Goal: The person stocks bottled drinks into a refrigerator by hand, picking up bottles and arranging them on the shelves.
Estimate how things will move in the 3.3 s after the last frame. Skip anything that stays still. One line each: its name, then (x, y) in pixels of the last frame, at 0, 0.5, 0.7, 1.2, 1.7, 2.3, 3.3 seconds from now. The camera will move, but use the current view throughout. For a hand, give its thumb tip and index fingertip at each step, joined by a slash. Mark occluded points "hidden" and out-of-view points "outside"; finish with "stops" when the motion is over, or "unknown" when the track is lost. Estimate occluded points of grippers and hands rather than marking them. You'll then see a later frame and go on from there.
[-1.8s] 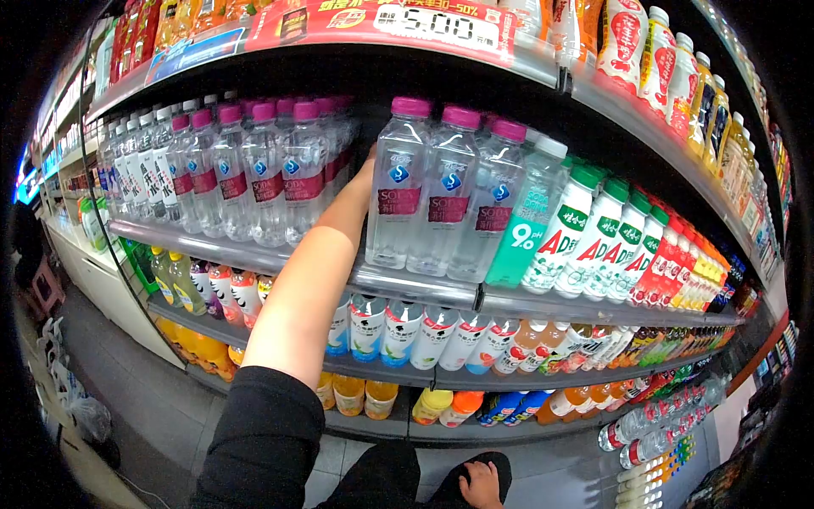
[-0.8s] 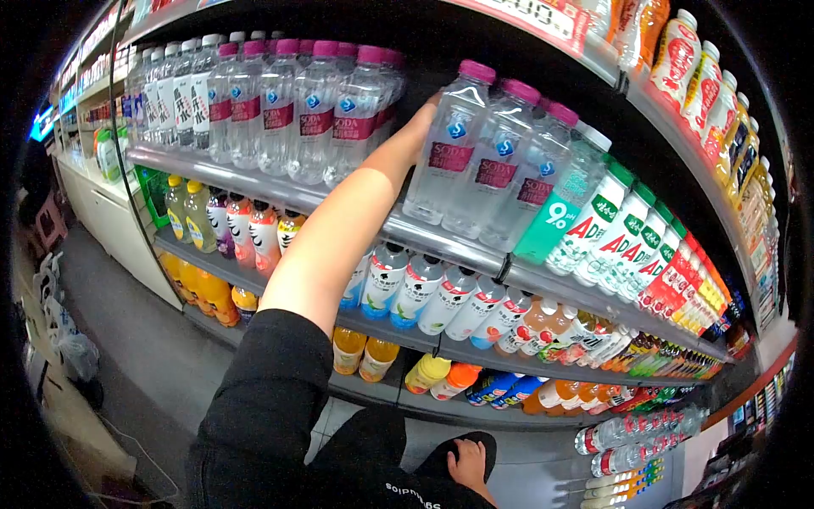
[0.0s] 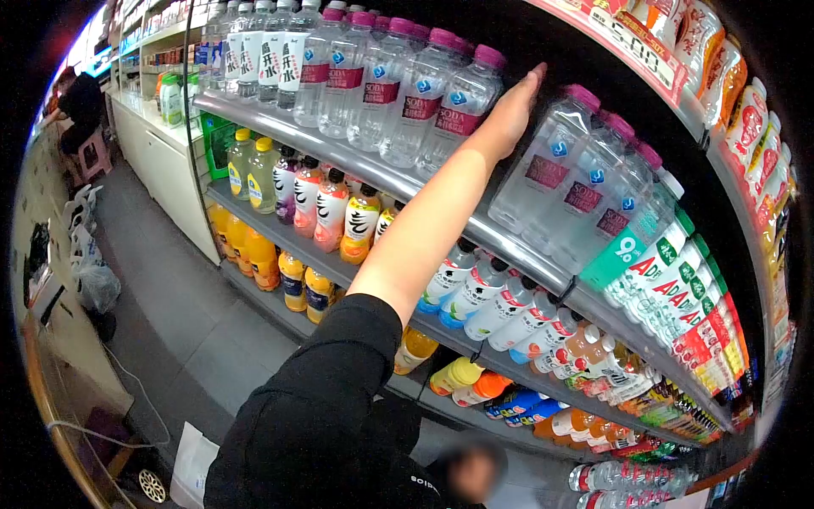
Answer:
left hand: (532, 71)/(542, 65) (528, 68)/(548, 51) (440, 80)/(472, 63) (279, 224)/(286, 223) (269, 400)/(269, 399) (295, 383)/(295, 378) (254, 113)/(256, 108)
right hand: (457, 462)/(466, 453) (457, 464)/(467, 455) (456, 465)/(465, 455) (454, 451)/(460, 439) (449, 448)/(452, 439) (452, 463)/(455, 452) (488, 298)/(481, 273)

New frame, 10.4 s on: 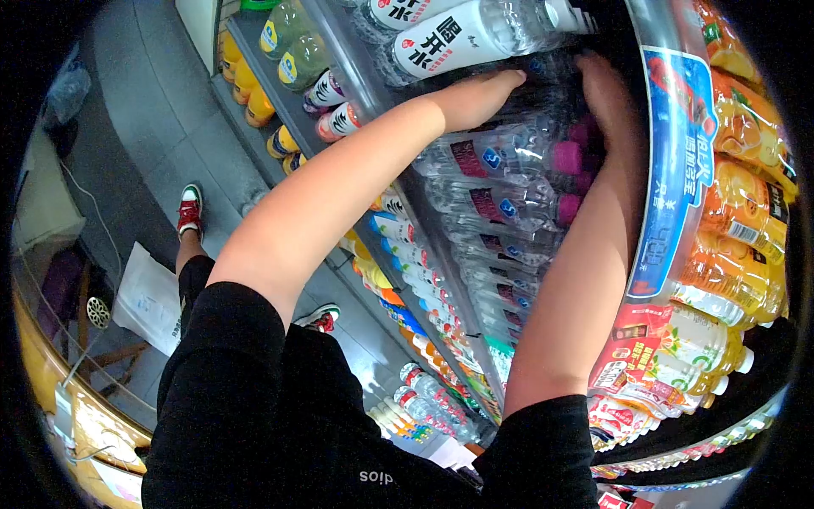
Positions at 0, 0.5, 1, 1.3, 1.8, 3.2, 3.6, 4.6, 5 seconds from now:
left hand: (518, 79)/(514, 76) (519, 69)/(517, 53) (520, 74)/(514, 61) (521, 78)/(510, 77) (530, 84)/(519, 88) (535, 72)/(530, 59) (538, 69)/(541, 46) (514, 72)/(510, 72) (523, 84)/(523, 88)
right hand: (584, 58)/(595, 50) (586, 59)/(585, 62) (588, 64)/(592, 71) (577, 65)/(578, 74) (582, 74)/(585, 80) (583, 70)/(585, 72) (567, 82)/(567, 69) (349, 378)/(344, 354) (349, 374)/(345, 347)

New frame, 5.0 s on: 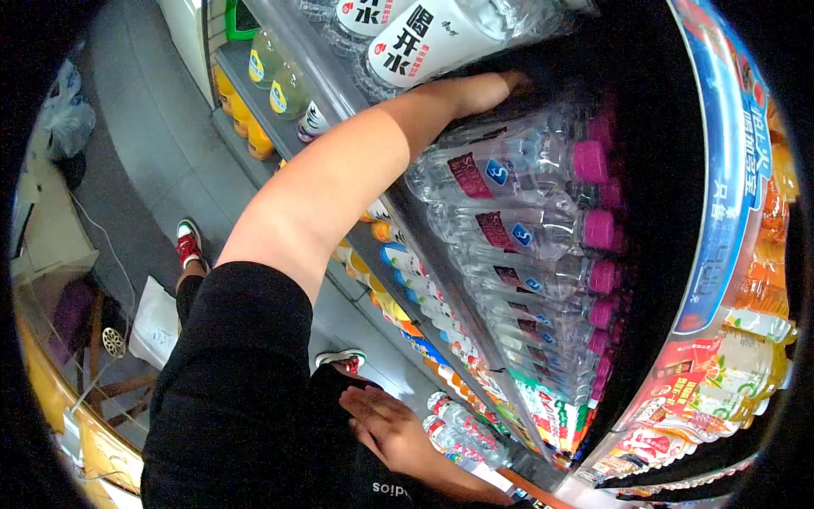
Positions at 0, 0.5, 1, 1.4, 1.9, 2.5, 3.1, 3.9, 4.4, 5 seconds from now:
white-capped water bottle with white label: hidden hidden hidden (263, 250) (263, 250) (263, 250) (263, 250) (263, 250) (257, 247) (247, 285)
left hand: (527, 84)/(528, 91) (523, 84)/(526, 97) (520, 88)/(525, 107) (496, 85)/(505, 106) (498, 64)/(500, 83) (493, 61)/(495, 79) (496, 63)/(497, 79) (221, 250)/(231, 252) (193, 296)/(194, 295) (238, 305)/(233, 273)
right hand: (352, 425)/(347, 397) (356, 424)/(350, 398) (354, 432)/(352, 405) (319, 412)/(318, 391) (278, 381)/(281, 366) (284, 390)/(285, 375) (287, 401)/(289, 385) (299, 337)/(302, 323) (255, 257)/(266, 248) (260, 285)/(265, 269)

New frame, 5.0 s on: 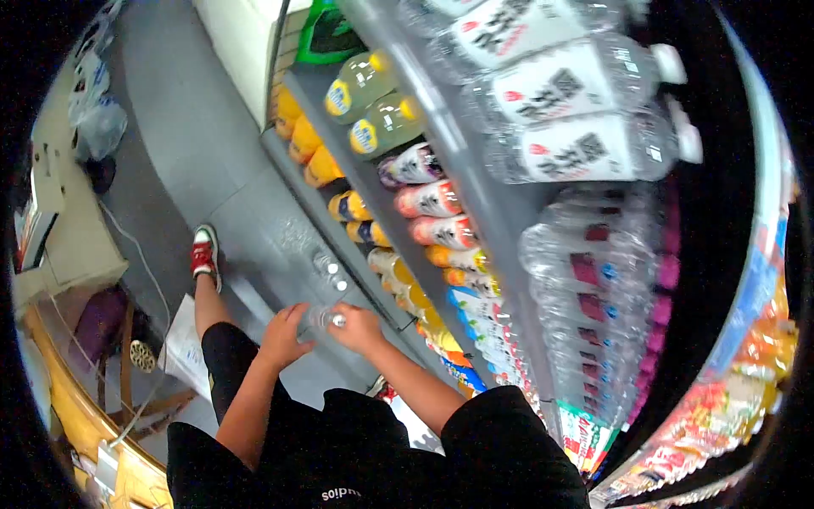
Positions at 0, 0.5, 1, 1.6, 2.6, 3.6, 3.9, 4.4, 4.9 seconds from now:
white-capped water bottle with white label: (318, 322) (341, 338) (417, 423) outside (570, 472) (407, 405) (380, 395) (369, 397) (341, 373)
left hand: (310, 342)/(304, 310) (345, 364)/(344, 339) (415, 453)/(414, 412) outside (551, 508)/(538, 437) (395, 445)/(407, 380) (366, 441)/(404, 400) (358, 443)/(387, 399) (334, 412)/(361, 375)
right hand: (332, 323)/(337, 307) (352, 318)/(359, 302) (445, 414)/(461, 348) outside/(634, 447) outside/(638, 428) (445, 386)/(428, 325) (533, 293)/(561, 247) (625, 195)/(687, 207) (490, 145)/(597, 88)

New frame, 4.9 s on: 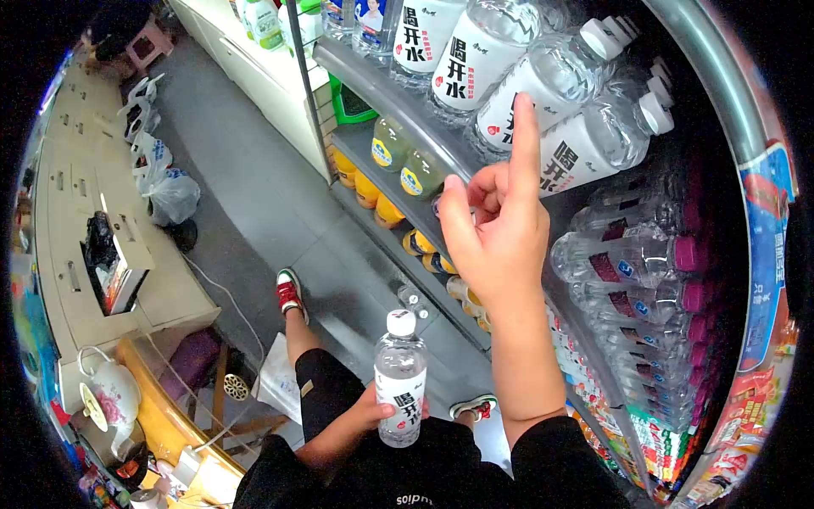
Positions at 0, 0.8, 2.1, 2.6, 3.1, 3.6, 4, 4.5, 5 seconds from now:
white-capped water bottle with white label: (401, 382) (382, 364) (445, 332) (607, 334) (606, 273) (619, 233) (627, 205) (635, 192) (637, 174)
left hand: (390, 412)/(421, 384) (370, 383)/(404, 370) (437, 375)/(436, 320) (550, 324)/(566, 268) (567, 300)/(571, 221) (570, 285)/(566, 230) (592, 253)/(581, 213) (595, 194)/(595, 185) (590, 167)/(593, 175)
right hand: (463, 185)/(531, 104) (454, 152)/(545, 89) (429, 361)/(465, 287) (608, 389)/(662, 359) (657, 277)/(678, 247) (664, 230)/(685, 206) (665, 165)/(680, 149) (696, 149)/(693, 122) (701, 123)/(697, 101)

